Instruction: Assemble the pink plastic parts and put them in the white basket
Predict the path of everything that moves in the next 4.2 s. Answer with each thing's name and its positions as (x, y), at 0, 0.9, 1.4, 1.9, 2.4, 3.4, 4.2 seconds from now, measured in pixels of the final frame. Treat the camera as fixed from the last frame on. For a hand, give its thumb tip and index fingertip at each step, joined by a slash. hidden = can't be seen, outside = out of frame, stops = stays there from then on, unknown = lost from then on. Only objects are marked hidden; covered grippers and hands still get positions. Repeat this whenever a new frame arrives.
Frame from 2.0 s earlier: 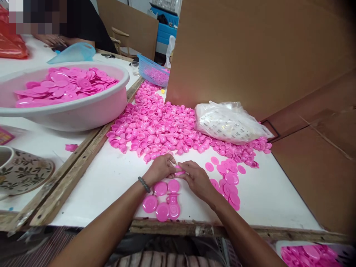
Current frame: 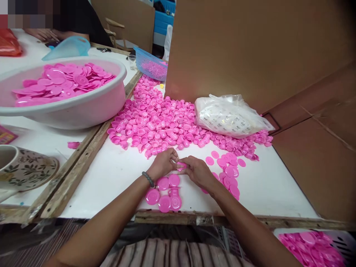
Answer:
bunch of assembled pink discs: (165, 194) (170, 193) (198, 186) outside hidden hidden hidden
pink plastic disc: hidden hidden hidden hidden hidden (177, 176) (191, 174)
left hand: (184, 167)/(178, 159) (169, 212)/(170, 183) (203, 211)/(207, 189) outside outside/(290, 260) (177, 179)/(179, 172) (185, 181)/(185, 178)
right hand: (180, 169)/(177, 165) (175, 210)/(174, 180) (197, 202)/(202, 175) unknown

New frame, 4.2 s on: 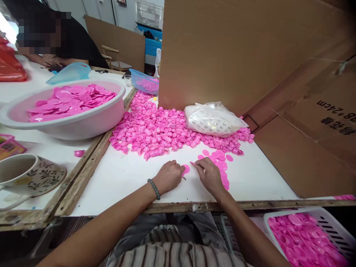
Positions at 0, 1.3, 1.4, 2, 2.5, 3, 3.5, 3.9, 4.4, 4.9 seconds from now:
pink plastic disc: (185, 169) (156, 171) (156, 171) (152, 172) (150, 173) (150, 174) (150, 179) (150, 179) (153, 182) (153, 175)
left hand: (181, 176)/(180, 174) (159, 174)/(160, 169) (158, 174)/(158, 168) (154, 175)/(155, 167) (151, 177)/(150, 162) (151, 179)/(150, 165) (154, 177)/(148, 173) (153, 175)/(145, 172) (153, 179)/(146, 173) (155, 175)/(150, 168)
right hand: (195, 164)/(195, 168) (219, 201)/(219, 203) (208, 187)/(204, 187) (167, 156)/(167, 161) (157, 173)/(152, 176) (155, 173)/(152, 177) (153, 180)/(151, 180) (153, 178)/(155, 179) (151, 184)/(151, 182) (167, 173)/(165, 168)

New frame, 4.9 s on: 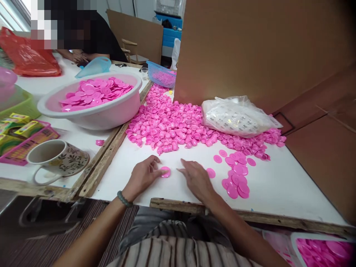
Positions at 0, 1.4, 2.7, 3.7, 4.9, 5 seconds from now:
pink plastic disc: (165, 172) (142, 165) stops
pink plastic disc: hidden (173, 171) (174, 177) (173, 178) (148, 174) (148, 174)
left hand: (167, 172)/(163, 165) (173, 174)/(175, 164) (177, 173)/(169, 169) (177, 180)/(173, 168) (182, 174)/(182, 165) (182, 174)/(181, 165)
right hand: (180, 171)/(178, 165) (181, 173)/(177, 178) (171, 183)/(171, 173) (191, 175)/(190, 167) (187, 171)/(182, 174) (187, 174)/(182, 176)

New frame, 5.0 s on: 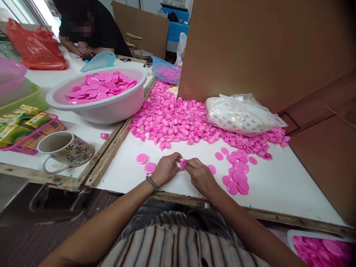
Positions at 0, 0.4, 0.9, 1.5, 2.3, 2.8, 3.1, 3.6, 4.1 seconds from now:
pink plastic disc: (183, 164) (185, 165) (189, 161) (190, 162) (183, 166) (183, 168) (184, 170) (183, 170) (171, 169)
pink plastic disc: (211, 169) (211, 169) (211, 169) (211, 169) (211, 169) (211, 169) (211, 169) (211, 169) (190, 167)
left hand: (184, 169)/(183, 160) (183, 169)/(183, 161) (185, 169)/(184, 160) (188, 166)/(188, 159) (185, 167)/(180, 161) (187, 163)/(179, 159) (188, 168)/(181, 162) (187, 168)/(182, 164) (175, 172)/(178, 168)
right hand: (188, 169)/(183, 171) (190, 165)/(184, 167) (194, 160)/(189, 161) (196, 165)/(188, 163) (186, 168)/(182, 167) (182, 170)/(189, 169) (184, 174)/(184, 172) (185, 173)/(184, 170) (191, 162)/(188, 161)

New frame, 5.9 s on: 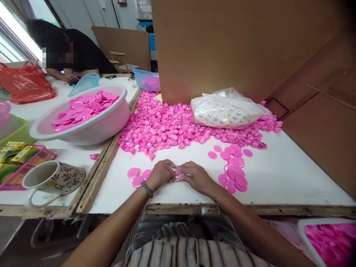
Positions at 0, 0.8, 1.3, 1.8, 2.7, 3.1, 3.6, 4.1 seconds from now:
pink plastic disc: (179, 174) (182, 176) (182, 175) (183, 175) (155, 175) stops
pink plastic disc: (212, 155) (212, 155) (212, 155) (203, 158) (187, 162) (188, 161) (186, 160) (185, 168)
left hand: (181, 173)/(176, 169) (184, 175)/(177, 169) (184, 176)/(177, 171) (185, 178)/(188, 173) (183, 167)/(184, 157) (184, 166)/(183, 157) (183, 165)/(183, 157) (186, 164)/(181, 162)
right hand: (179, 178)/(174, 173) (182, 180)/(183, 179) (181, 182)/(181, 175) (204, 160)/(202, 157) (190, 161)/(191, 166) (192, 158)/(189, 162) (192, 161)/(189, 165) (187, 160)/(184, 158)

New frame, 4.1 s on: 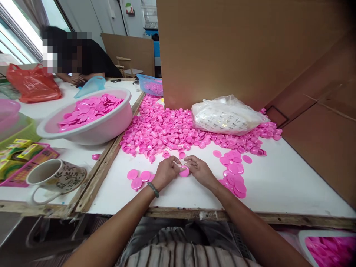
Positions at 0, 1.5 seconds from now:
right hand: (186, 164)/(183, 161) (184, 179)/(185, 176)

